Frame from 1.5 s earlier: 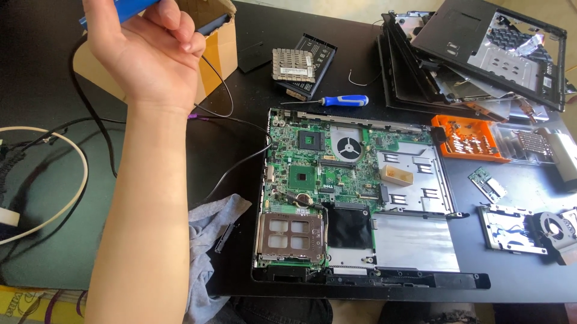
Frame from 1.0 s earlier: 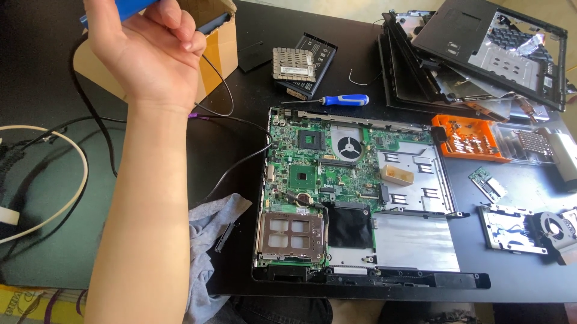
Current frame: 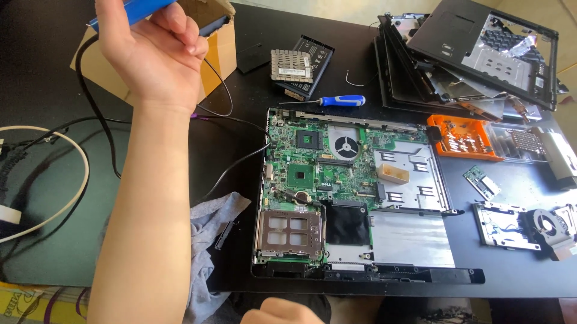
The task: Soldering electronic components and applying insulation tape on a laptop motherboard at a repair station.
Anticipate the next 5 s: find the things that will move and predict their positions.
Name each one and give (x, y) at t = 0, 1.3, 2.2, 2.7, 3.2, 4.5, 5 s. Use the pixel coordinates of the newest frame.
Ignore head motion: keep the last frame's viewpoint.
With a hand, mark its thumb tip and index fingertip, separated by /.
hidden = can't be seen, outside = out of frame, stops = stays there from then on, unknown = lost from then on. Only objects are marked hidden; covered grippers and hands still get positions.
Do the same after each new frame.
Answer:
blue-handled soldering iron: (147, 7) (207, 12) (328, 97) (325, 97) (332, 101) (316, 90) (323, 90)
small black pin connector: (225, 235) (354, 143) (431, 144) (427, 143) (446, 148) (432, 125) (437, 120)
left hand: outside/(169, 30) outside/(185, 7) (285, 63)/(311, 87) (281, 66)/(309, 88) (286, 68)/(310, 92) (258, 54)/(290, 80) (269, 57)/(301, 85)
right hand: (234, 321)/outside (355, 156)/(341, 132) (434, 153)/(432, 138) (431, 154)/(424, 133) (447, 158)/(443, 137) (427, 150)/(434, 127) (433, 146)/(437, 117)

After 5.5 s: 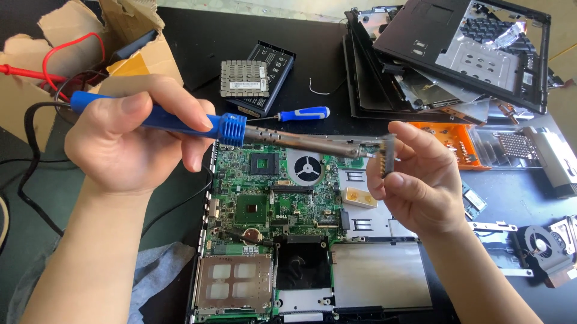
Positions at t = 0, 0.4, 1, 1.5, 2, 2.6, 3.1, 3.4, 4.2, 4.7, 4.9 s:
blue-handled soldering iron: (231, 130) (230, 126) (228, 124) (231, 122) (231, 125) (230, 125) (244, 131) (225, 122) (219, 122) stops
small black pin connector: (387, 157) (389, 152) (387, 156) (388, 158) (388, 162) (387, 163) (379, 157) (338, 191) (343, 190) (355, 190) (351, 192)
small white box of amber rosin flux: (361, 197) (361, 197) (361, 197) (361, 197) (361, 197) (361, 197) (361, 197) (361, 197) (361, 197) (365, 193) (369, 226)
left hand: (140, 104)/(201, 124) (136, 100)/(200, 125) (131, 97)/(198, 120) (132, 98)/(199, 120) (131, 100)/(199, 122) (134, 100)/(203, 124) (152, 101)/(215, 123) (122, 94)/(195, 117) (115, 91)/(189, 117) stops
right hand: (393, 182)/(394, 124) (393, 181)/(398, 121) (393, 183)/(396, 126) (393, 190)/(397, 131) (397, 197)/(395, 137) (398, 192)/(388, 140) (417, 167)/(399, 138) (481, 123)/(460, 134) (333, 200)/(342, 187) (341, 194)/(347, 193) (343, 196)/(362, 202)

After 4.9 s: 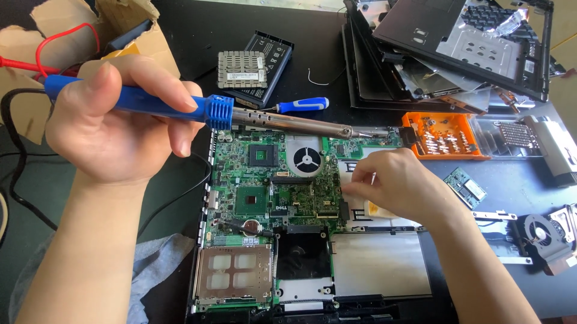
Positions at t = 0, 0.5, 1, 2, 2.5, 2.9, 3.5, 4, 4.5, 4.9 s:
blue-handled soldering iron: (218, 112) (217, 113) (190, 80) (117, 43) (116, 43) (126, 50) (136, 55) (133, 57) (126, 56) (131, 57)
small black pin connector: (352, 182) (342, 188) (300, 214) (182, 260) (164, 275) hidden hidden hidden hidden hidden
left hand: (111, 75)/(185, 106) (104, 70)/(181, 107) (57, 27)/(172, 67) outside/(90, 23) outside/(88, 41) outside/(98, 50) outside/(114, 48) outside/(102, 69) outside/(93, 90) outside/(102, 93)
right hand: (344, 187)/(363, 192) (352, 188)/(342, 174) (320, 213)/(307, 208) (227, 249)/(214, 254) (215, 252)/(200, 257) (210, 249)/(184, 270) (181, 284)/(173, 284) (182, 279)/(175, 284) (176, 290)/(173, 289) (178, 291)/(180, 293)

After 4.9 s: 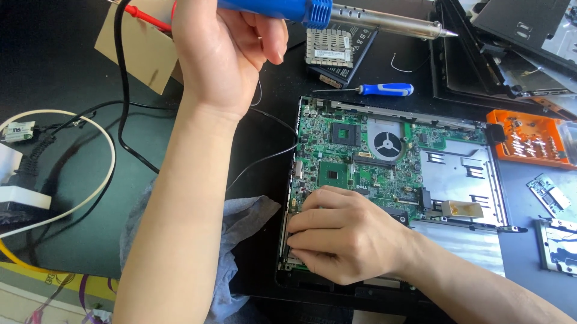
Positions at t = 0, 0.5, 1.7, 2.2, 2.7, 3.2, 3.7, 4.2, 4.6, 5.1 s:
blue-handled soldering iron: (316, 12) (322, 16) (326, 11) (339, 24) (350, 43) (361, 45) (351, 42) (352, 46) stops
left hand: outside/(270, 46) outside/(275, 49) outside outside/(325, 13) outside/(336, 30) outside/(343, 38) outside/(334, 29) outside/(336, 31) (282, 1)/(335, 31) (282, 6)/(333, 28)
right hand: (291, 245)/(290, 248) (293, 251)/(292, 248) (289, 259)/(283, 246) (289, 249)/(291, 246) (277, 264)/(296, 233) (285, 249)/(299, 241) (279, 268)/(285, 230) (279, 265)/(284, 230) (278, 265)/(281, 232) (275, 265)/(296, 237)

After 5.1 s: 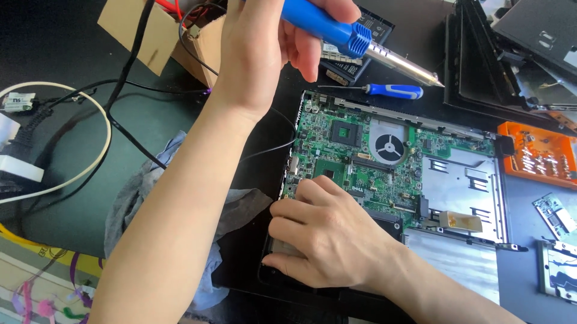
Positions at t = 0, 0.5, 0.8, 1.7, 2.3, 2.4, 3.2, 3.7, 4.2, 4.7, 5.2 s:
blue-handled soldering iron: (357, 40) (339, 15) (340, 18) (345, 27) (349, 33) (349, 33) (357, 36) (372, 55) (386, 76) (388, 99) (382, 103)
left hand: outside/(340, 17) outside/(319, 1) outside/(317, 4) outside/(331, 3) outside/(331, 8) outside/(331, 9) outside/(346, 17) outside/(363, 43) outside/(377, 71) (400, 39)/(392, 100) (398, 48)/(383, 109)
right hand: (260, 261)/(285, 235) (256, 264)/(280, 242) (259, 261)/(275, 242) (258, 277)/(252, 230) (259, 292)/(261, 244) (258, 290)/(262, 245) (262, 295)/(252, 250) (262, 293)/(260, 266) (224, 270)/(236, 278) (232, 251)/(244, 231) (228, 250)/(233, 225)

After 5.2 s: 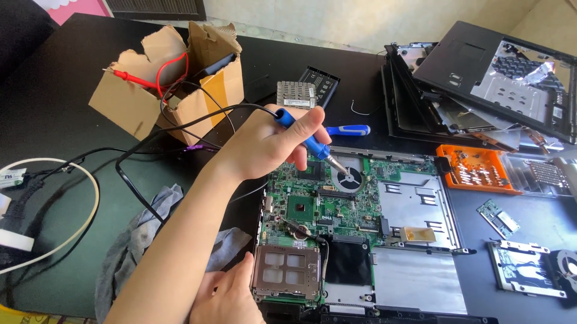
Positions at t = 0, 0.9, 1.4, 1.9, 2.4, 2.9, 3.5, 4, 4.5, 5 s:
blue-handled soldering iron: (318, 149) (318, 145) (324, 138) (333, 139) (328, 140) (332, 139) (323, 133) (316, 119) (322, 135) (325, 137)
small black pin connector: hidden hidden (392, 200) (395, 193) (385, 195) (387, 195) (385, 197) (392, 190) (408, 192) (417, 194)
left hand: (317, 114)/(324, 152) (318, 112)/(306, 123) (311, 95)/(301, 121) (320, 101)/(309, 126) (315, 96)/(307, 125) (312, 94)/(307, 122) (293, 83)/(298, 112) (259, 66)/(277, 97) (262, 71)/(286, 99) (264, 72)/(288, 100)
right hand: (214, 294)/(217, 269) outside/(271, 304) (404, 190)/(397, 193) (400, 197)/(393, 192) (396, 200)/(394, 197) (388, 212)/(388, 201) (390, 209)/(385, 202) (393, 206)/(402, 184) (412, 214)/(447, 175) (420, 218)/(461, 177)

